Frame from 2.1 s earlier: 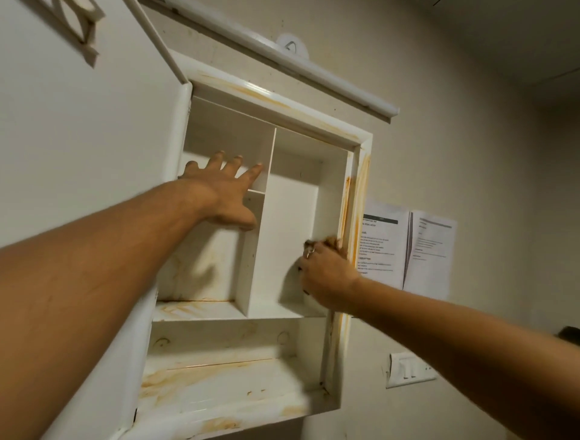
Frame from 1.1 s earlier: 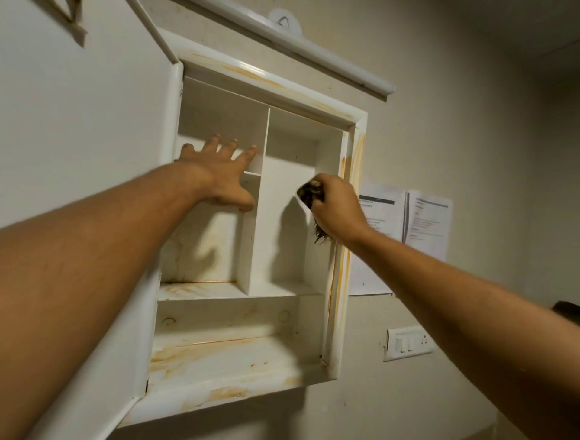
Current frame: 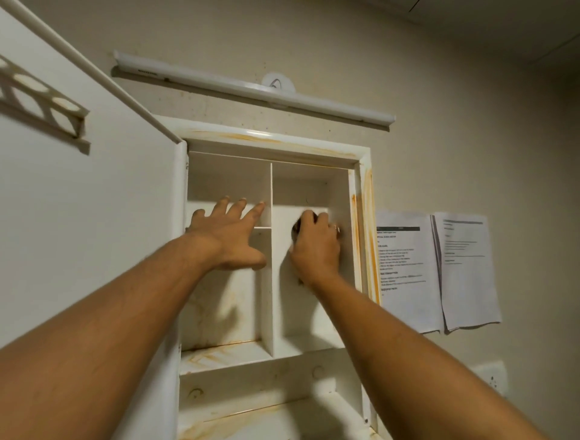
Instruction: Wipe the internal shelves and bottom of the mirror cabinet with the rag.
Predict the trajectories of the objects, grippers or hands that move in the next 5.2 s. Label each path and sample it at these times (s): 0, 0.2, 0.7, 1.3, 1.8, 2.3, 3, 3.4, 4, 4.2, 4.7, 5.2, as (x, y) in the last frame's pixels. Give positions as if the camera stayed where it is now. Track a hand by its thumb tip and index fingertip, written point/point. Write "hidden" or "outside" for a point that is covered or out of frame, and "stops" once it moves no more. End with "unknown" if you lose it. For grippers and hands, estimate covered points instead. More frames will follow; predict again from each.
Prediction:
dark striped rag: (305, 227) (280, 307) (279, 281) (304, 323) (285, 340) (295, 322) (313, 330) (318, 311) (284, 345) (282, 345) (329, 317) (286, 338)
right hand: (298, 243)/(306, 225) (277, 297)/(273, 284) (281, 291)/(270, 279) (307, 325)/(311, 328) (279, 339)/(274, 339) (293, 321)/(278, 315) (313, 333)/(312, 329) (313, 330)/(324, 324) (281, 345)/(280, 347) (275, 345)/(279, 346) (332, 314)/(305, 314) (289, 340)/(287, 337)

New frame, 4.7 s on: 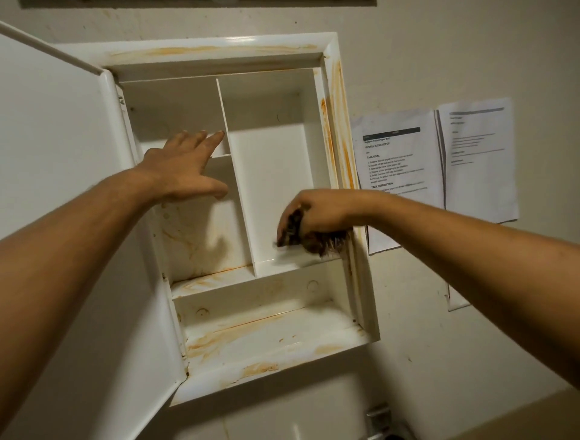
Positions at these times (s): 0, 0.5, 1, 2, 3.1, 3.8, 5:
dark striped rag: (306, 236) (274, 261) (306, 239) (271, 280) (339, 267) (231, 143) (172, 341)
left hand: (226, 191)/(219, 130) (225, 191)/(221, 130) (223, 192)/(220, 129) (222, 195)/(219, 131) (211, 207)/(212, 137) (166, 150)/(165, 68) (152, 192)/(164, 118)
right hand: (308, 233)/(282, 237) (275, 262)/(275, 260) (307, 252)/(313, 246) (267, 269)/(266, 269) (343, 264)/(333, 252) (231, 132)/(208, 112) (184, 319)/(167, 306)

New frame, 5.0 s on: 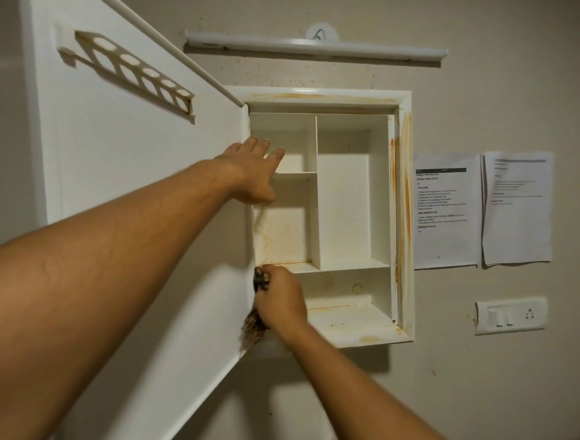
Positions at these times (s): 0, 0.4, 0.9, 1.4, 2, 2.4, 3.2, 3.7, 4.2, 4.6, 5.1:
dark striped rag: (256, 307) (306, 245) (286, 230) (278, 199) (271, 192) (273, 193) (270, 220) (271, 216) (269, 205) stops
left hand: (266, 193)/(280, 142) (296, 225)/(298, 203) (293, 202)/(287, 216) (261, 138)/(268, 109) (253, 144)/(271, 87) (256, 154)/(275, 92) (265, 173)/(277, 91) stops
right hand: (267, 291)/(254, 280) (308, 236)/(311, 220) (278, 243)/(293, 220) (282, 214)/(290, 198) (269, 208)/(270, 188) (273, 210)/(271, 191) (269, 236)/(259, 222) (267, 230)/(258, 214) (272, 219)/(263, 203) stops

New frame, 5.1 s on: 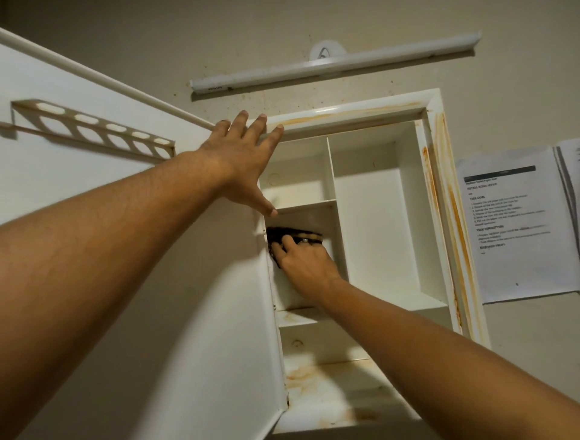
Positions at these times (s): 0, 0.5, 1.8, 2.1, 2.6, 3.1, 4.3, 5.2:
dark striped rag: (290, 239) (298, 240) (303, 258) (278, 247) (285, 238) (302, 225) (316, 264) (305, 307)
left hand: (273, 210)/(279, 119) (271, 207)/(277, 117) (276, 208)/(279, 116) (276, 214)/(280, 122) (262, 237)/(274, 141) (268, 235)/(273, 138) (269, 235)/(274, 141) (270, 238)/(277, 147)
right hand: (290, 258)/(278, 241) (306, 253)/(296, 235) (307, 285)/(301, 253) (287, 271)/(275, 252) (288, 262)/(276, 246) (290, 266)/(293, 231) (319, 282)/(323, 258) (309, 300)/(313, 297)

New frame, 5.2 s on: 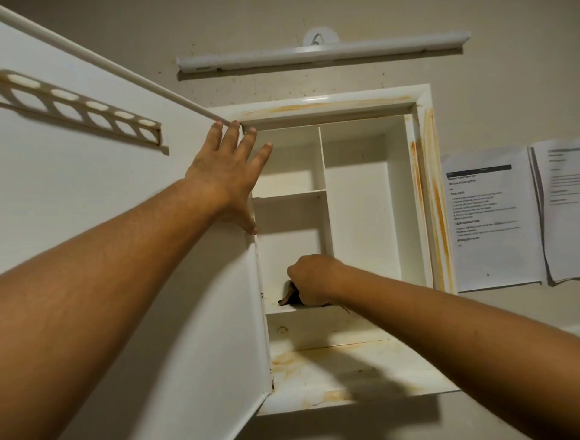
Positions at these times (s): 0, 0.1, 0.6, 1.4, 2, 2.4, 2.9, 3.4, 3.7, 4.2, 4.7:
dark striped rag: (292, 295) (271, 296) (266, 289) (268, 287) (269, 290) (267, 292) (276, 288) (265, 284) (268, 295) (275, 298) (295, 290)
left hand: (259, 226)/(269, 135) (260, 227)/(269, 135) (257, 229)/(269, 137) (258, 236)/(274, 144) (258, 238)/(273, 146) (258, 239)/(273, 147) (257, 239)/(272, 148) (257, 240)/(272, 150) stops
right hand: (296, 289)/(300, 285) (280, 296)/(283, 294) (279, 300)/(276, 299) (278, 300)/(265, 287) (279, 296)/(270, 293) (279, 299)/(269, 294) (282, 285)/(268, 279) (268, 292)/(259, 264) (279, 298)/(280, 298) (275, 291)/(278, 301) (291, 285)/(289, 288)

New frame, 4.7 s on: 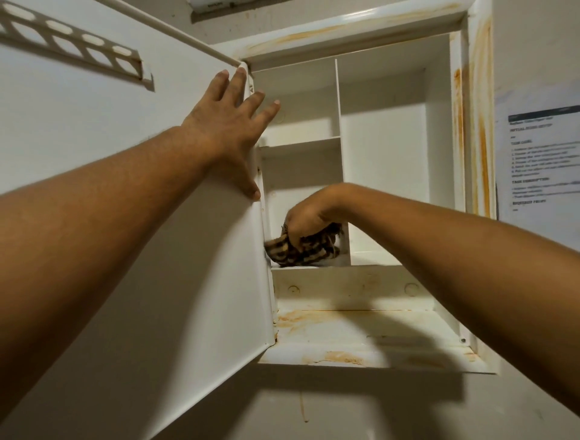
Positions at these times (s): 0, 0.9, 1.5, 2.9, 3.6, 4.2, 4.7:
dark striped rag: (304, 248) (280, 257) (276, 256) (302, 254) (332, 237) (327, 222) (307, 245)
right hand: (299, 242)/(298, 246) (287, 253)/(292, 259) (286, 257)/(284, 266) (315, 244)/(315, 242) (330, 228)/(343, 227) (338, 250)/(346, 253) (308, 228)/(311, 233)

